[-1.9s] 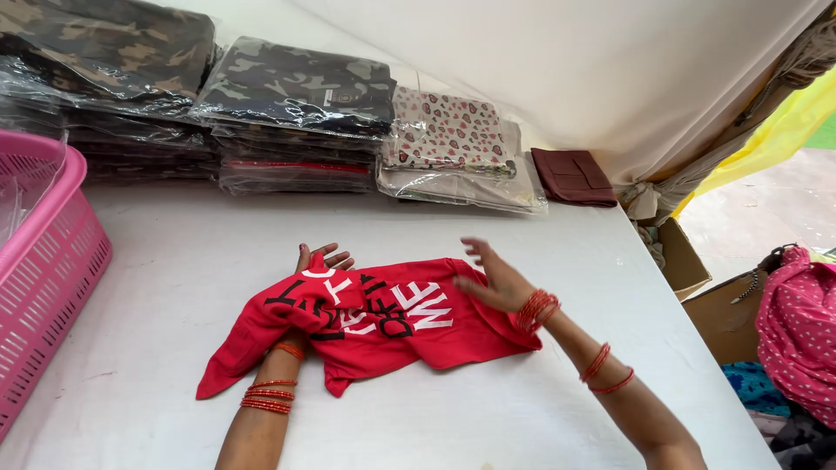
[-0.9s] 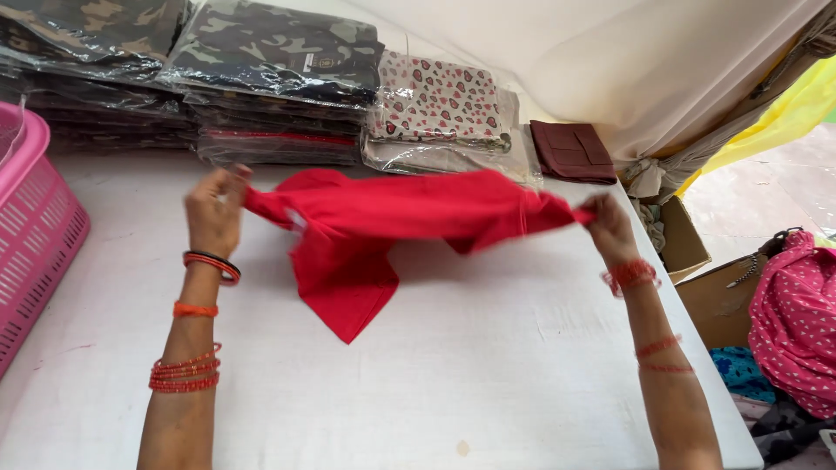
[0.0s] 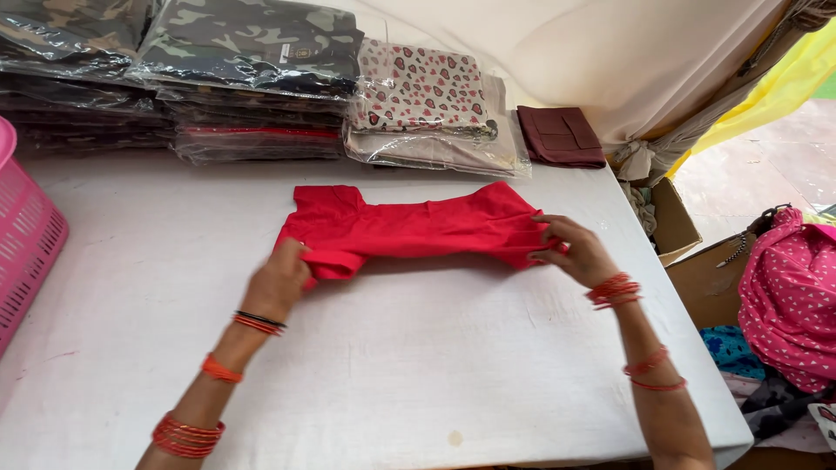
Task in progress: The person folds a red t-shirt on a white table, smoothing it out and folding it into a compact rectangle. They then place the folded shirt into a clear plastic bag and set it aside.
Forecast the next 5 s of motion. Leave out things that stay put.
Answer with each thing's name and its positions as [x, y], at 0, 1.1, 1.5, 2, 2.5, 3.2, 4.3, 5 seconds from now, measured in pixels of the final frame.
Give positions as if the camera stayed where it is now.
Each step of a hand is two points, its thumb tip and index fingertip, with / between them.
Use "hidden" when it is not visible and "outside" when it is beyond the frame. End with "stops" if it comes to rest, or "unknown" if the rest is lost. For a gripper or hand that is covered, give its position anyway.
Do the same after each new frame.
red t-shirt: [411, 231] [423, 220] [420, 282] [424, 305] [427, 307] [423, 295] stops
left hand: [302, 261]/[300, 249] [215, 291]/[223, 272] [243, 397]/[254, 381] [268, 456]/[275, 424] [308, 198]/[291, 193] [293, 191]/[283, 181] [258, 216]/[247, 226] [255, 228]/[251, 201]
right hand: [537, 256]/[548, 246] [648, 242]/[660, 239] [622, 363]/[631, 362] [628, 410]/[626, 390] [565, 217]/[560, 204] [547, 193]/[550, 184] [541, 200]/[566, 185] [544, 204]/[561, 195]

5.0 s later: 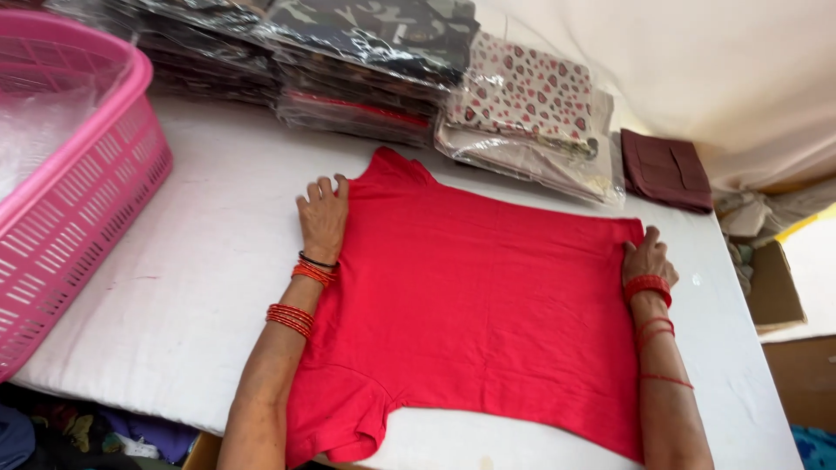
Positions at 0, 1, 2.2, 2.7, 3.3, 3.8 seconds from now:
left hand: [332, 202]/[334, 176] [319, 358]/[303, 325] [393, 324]/[395, 282] [418, 292]/[411, 258] [422, 227]/[415, 197] [441, 230]/[439, 197]
right hand: [627, 242]/[649, 237] [659, 404]/[697, 393] [639, 312]/[655, 321] [646, 311]/[665, 321] [592, 276]/[608, 251] [523, 273]/[532, 239]

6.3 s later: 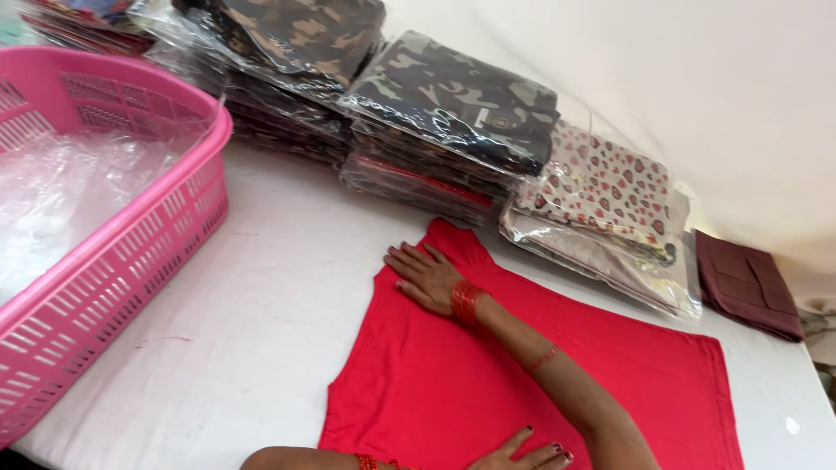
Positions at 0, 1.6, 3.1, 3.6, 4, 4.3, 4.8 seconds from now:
red t-shirt: [516, 392] [521, 399] [534, 404] [548, 407] [533, 399] [540, 403] [524, 396]
right hand: [397, 287]/[387, 256] [394, 257]/[394, 237] outside outside/[656, 447] [670, 448]/[693, 413] [719, 455]/[761, 434] [608, 357]/[623, 329]

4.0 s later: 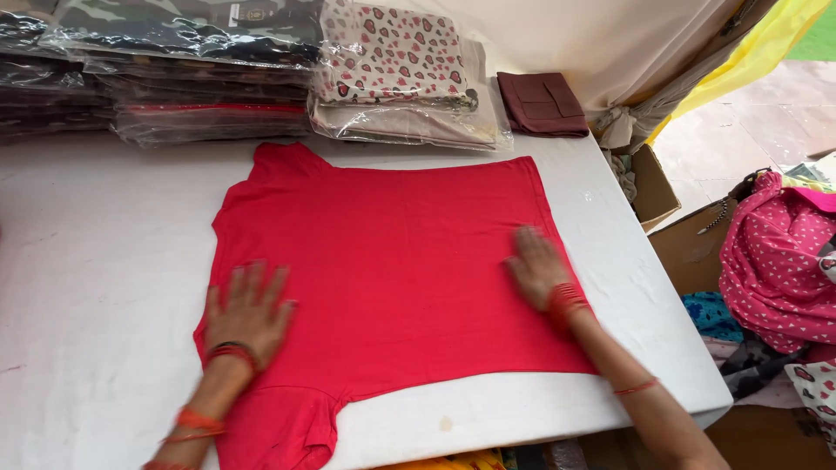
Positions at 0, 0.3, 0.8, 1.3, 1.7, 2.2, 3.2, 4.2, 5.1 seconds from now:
red t-shirt: [389, 274] [396, 275] [390, 277] [393, 276] [395, 292] [411, 272] [400, 271] stops
left hand: [298, 305]/[286, 266] [278, 292]/[267, 254] [338, 218]/[326, 189] [320, 204]/[310, 179] [366, 201]/[364, 176] [299, 169]/[277, 146] [282, 321]/[263, 283] [306, 423]/[289, 367] [230, 449]/[264, 418]
right hand: [504, 261]/[515, 229] [537, 250]/[560, 221] [445, 214]/[452, 187] [478, 200]/[494, 172] [421, 202]/[424, 175] [536, 167]/[559, 153] [573, 303]/[590, 271] [602, 350]/[619, 314] [612, 378]/[603, 359]

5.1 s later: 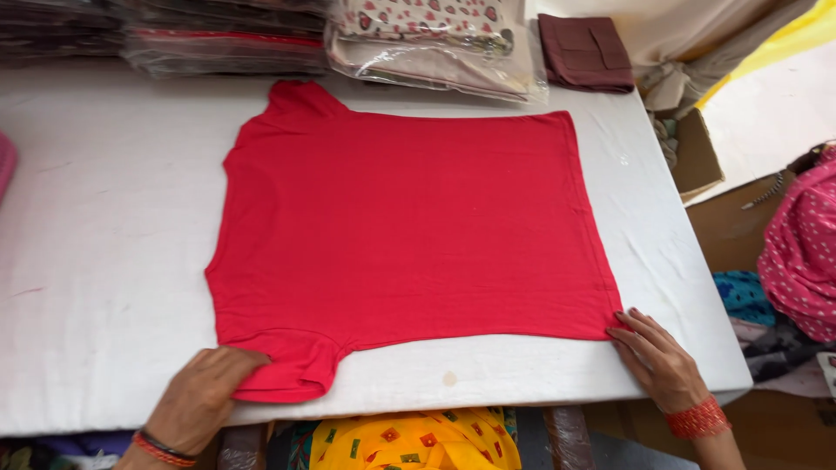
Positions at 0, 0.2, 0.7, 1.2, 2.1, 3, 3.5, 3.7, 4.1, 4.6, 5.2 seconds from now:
red t-shirt: [405, 228] [409, 227] [404, 193] stops
left hand: [229, 382]/[262, 356] [228, 338]/[260, 315] [253, 184]/[243, 152] [237, 226]/[223, 230] [223, 278]/[221, 259] [408, 258]/[413, 215] [298, 253]/[276, 209] [330, 242]/[309, 194] [406, 248]/[405, 202] [251, 218]/[227, 182] [346, 220]/[327, 177]
right hand: [620, 349]/[612, 329] [627, 323]/[623, 311] [590, 207]/[582, 197] [597, 231]/[601, 206] [601, 254]/[607, 236] [476, 241]/[477, 201] [572, 233]/[590, 200] [523, 233]/[543, 190] [433, 253]/[433, 211] [562, 227]/[583, 195] [422, 242]/[423, 201]

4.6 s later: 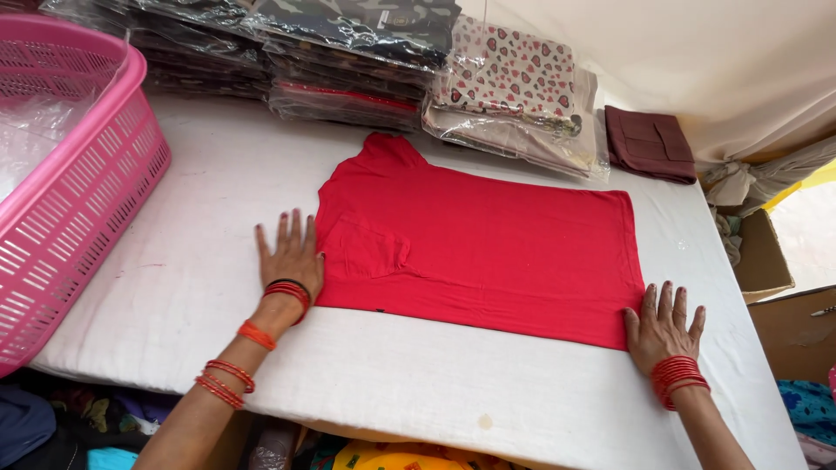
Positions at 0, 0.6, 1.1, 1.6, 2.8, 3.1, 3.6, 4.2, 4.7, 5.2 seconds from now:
red t-shirt: [477, 251] [471, 254] [469, 252] [474, 259] [487, 282] [473, 289] [460, 292] [462, 287] [452, 287] [450, 294]
left hand: [327, 251]/[314, 217] [410, 267]/[399, 225] [349, 236]/[333, 204] [366, 176]/[358, 154] [399, 163]/[386, 144] [358, 203]/[358, 188] [338, 236]/[335, 228] [272, 203]/[286, 203] [309, 193]/[303, 188] [370, 247]/[352, 237]
right hand: [622, 312]/[647, 282] [478, 301]/[484, 262] [627, 279]/[652, 257] [595, 233]/[593, 205] [630, 233]/[623, 229] [624, 269]/[621, 262] [626, 285]/[626, 277] [629, 293]/[608, 283] [575, 289]/[567, 269] [572, 291]/[565, 270]

